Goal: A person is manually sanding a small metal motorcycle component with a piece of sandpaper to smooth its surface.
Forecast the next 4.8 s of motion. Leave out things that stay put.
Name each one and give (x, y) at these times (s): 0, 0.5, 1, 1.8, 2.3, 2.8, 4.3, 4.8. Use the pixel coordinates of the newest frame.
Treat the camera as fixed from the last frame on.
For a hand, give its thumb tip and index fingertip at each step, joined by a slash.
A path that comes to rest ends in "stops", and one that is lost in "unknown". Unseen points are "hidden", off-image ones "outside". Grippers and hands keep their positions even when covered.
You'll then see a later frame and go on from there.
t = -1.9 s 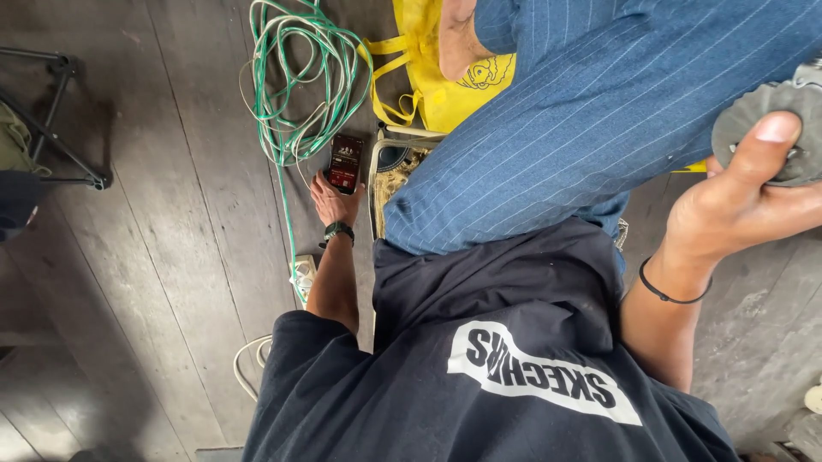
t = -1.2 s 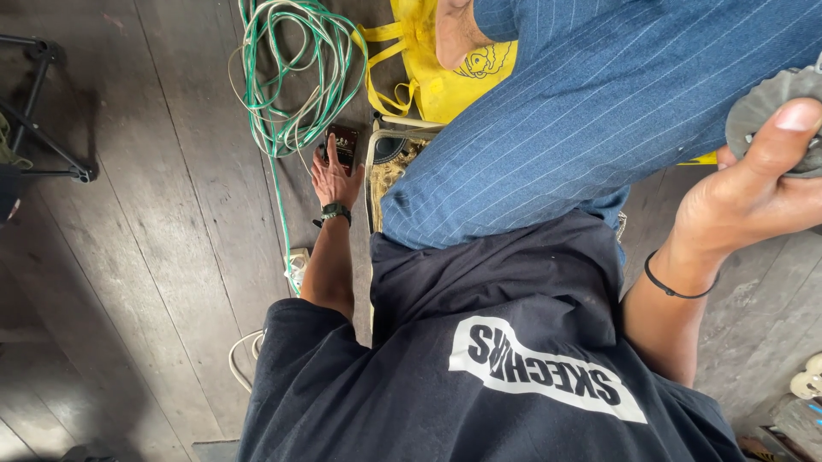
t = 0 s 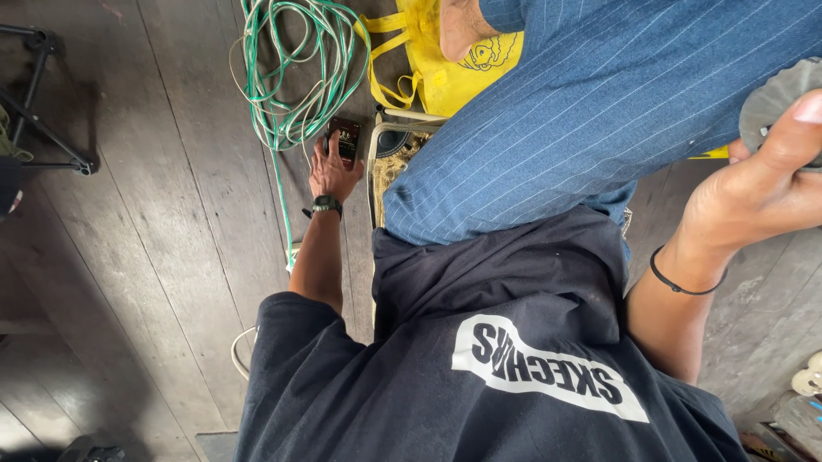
grey metal carburetor: (786, 105) (780, 101) (777, 106) (769, 102) (787, 101) (766, 92) (778, 92) outside
yellow-handled brush: (714, 153) (719, 150) (722, 149) (716, 148) (714, 156) (706, 147) (713, 148) outside
left hand: (360, 162)/(336, 130) (359, 190)/(325, 160) (357, 193)/(325, 169) (358, 185)/(335, 155) (336, 179)/(315, 159) (336, 183)/(342, 181) (353, 162)/(321, 141) (334, 142)/(330, 124)
right hand: (819, 104)/(791, 129) (814, 107)/(785, 156) (810, 116)/(783, 126) (806, 108)/(771, 136) outside/(792, 104) (802, 91)/(774, 136) (820, 95)/(778, 141) (810, 99)/outside

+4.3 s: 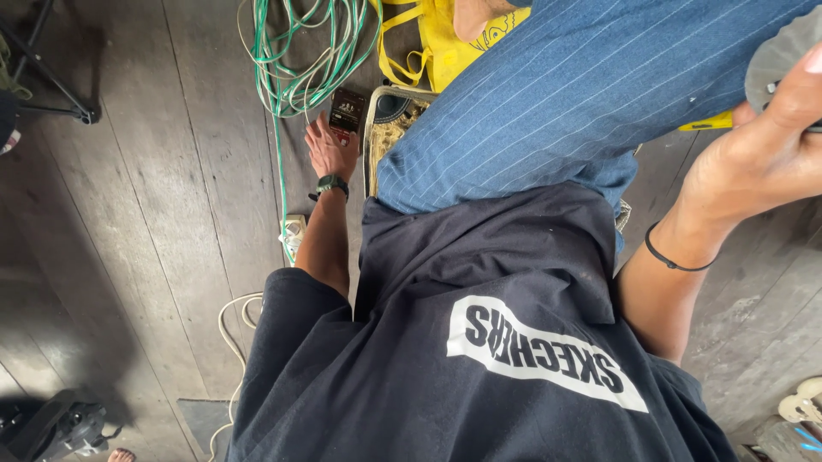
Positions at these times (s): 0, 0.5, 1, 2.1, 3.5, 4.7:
grey metal carburetor: (783, 62) outside outside outside (814, 56) (768, 105)
yellow-handled brush: (710, 122) outside outside outside outside outside
left hand: (353, 136)/(323, 112) (336, 115)/(334, 97) (368, 107)/(331, 94) (365, 111)/(328, 98) outside (806, 49)/outside
right hand: outside/(779, 118) (813, 52)/outside outside outside outside outside

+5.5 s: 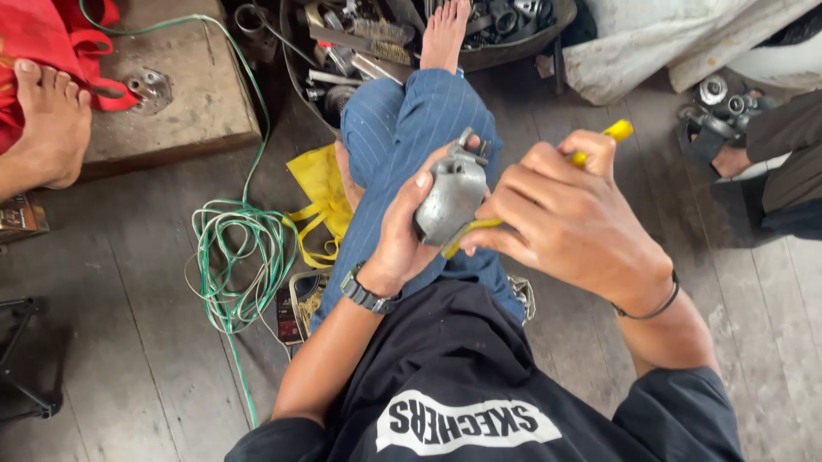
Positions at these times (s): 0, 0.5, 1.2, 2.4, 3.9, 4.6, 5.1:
yellow-handled brush: (539, 186) (567, 176) (539, 196) (525, 207) (518, 226) (512, 217) (525, 213)
right hand: (450, 239)/(515, 217) (463, 225)/(511, 199) (442, 233)/(514, 230) (430, 240)/(486, 229) (452, 242)/(481, 228) (481, 218)/(488, 207) (494, 207)/(497, 199)

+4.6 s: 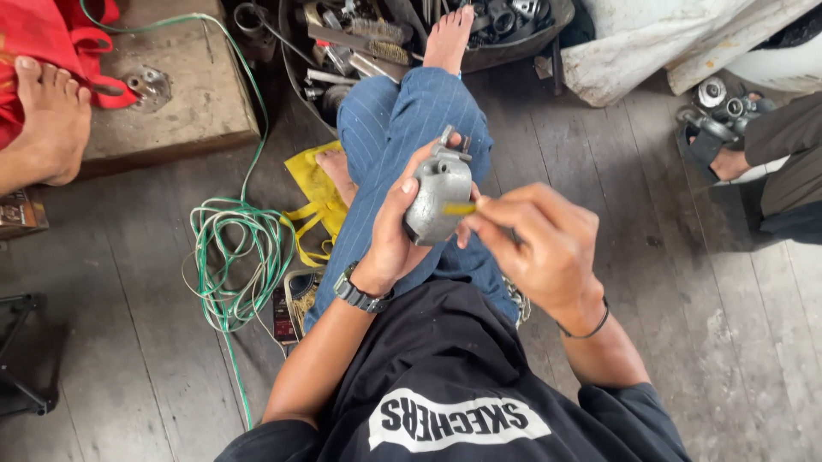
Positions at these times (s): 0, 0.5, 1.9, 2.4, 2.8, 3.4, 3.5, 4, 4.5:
grey metal carburetor: (438, 196) (438, 191) (429, 197) (427, 193) (430, 197) (454, 184) (450, 181) (456, 195) (452, 194)
yellow-handled brush: (501, 214) (514, 211) (520, 212) (504, 234) (521, 213) (523, 204) (514, 222) (522, 206) (521, 205)
left hand: (413, 180)/(457, 134) (409, 174)/(456, 129) (402, 181)/(432, 126) (399, 179)/(434, 122) (406, 183)/(435, 125) (440, 155)/(482, 117) (426, 150)/(483, 129) (442, 172)/(479, 123) (436, 175)/(475, 125)
right hand: (471, 215)/(477, 205) (483, 204)/(486, 196) (480, 206)/(486, 196) (461, 235)/(460, 224) (480, 207)/(485, 199) (495, 200)/(504, 194) (476, 213)/(486, 207) (494, 203)/(500, 195) (498, 198)/(500, 194)

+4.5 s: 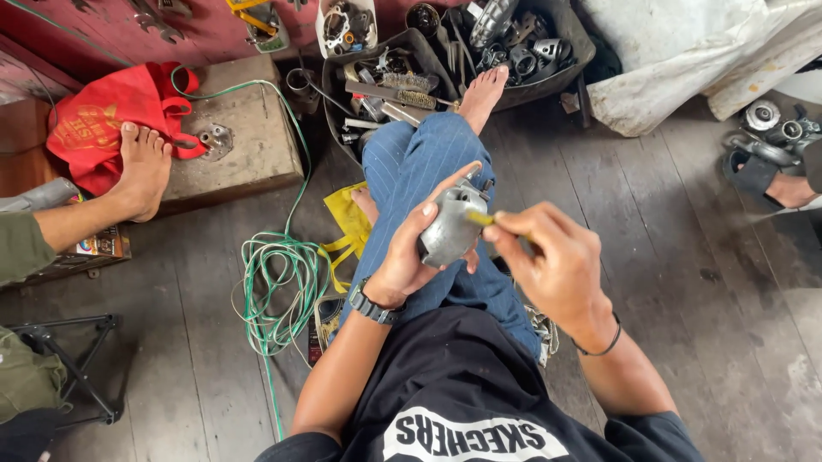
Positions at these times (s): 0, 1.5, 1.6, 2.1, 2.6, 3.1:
grey metal carburetor: (452, 223) (446, 221) (450, 226) (447, 222) (457, 225) (475, 245)
yellow-handled brush: (516, 232) (500, 256) (515, 233) (508, 243) (507, 262) (520, 285)
left hand: (433, 206)/(474, 161) (424, 200)/(468, 153) (430, 205)/(471, 157) (427, 203)/(469, 156) (437, 206)/(479, 158) (448, 221)/(494, 169)
right hand: (494, 226)/(496, 222) (469, 249)/(473, 242) (490, 228)/(494, 223) (475, 235)/(478, 225) (476, 258)/(480, 245) (499, 285)/(502, 271)

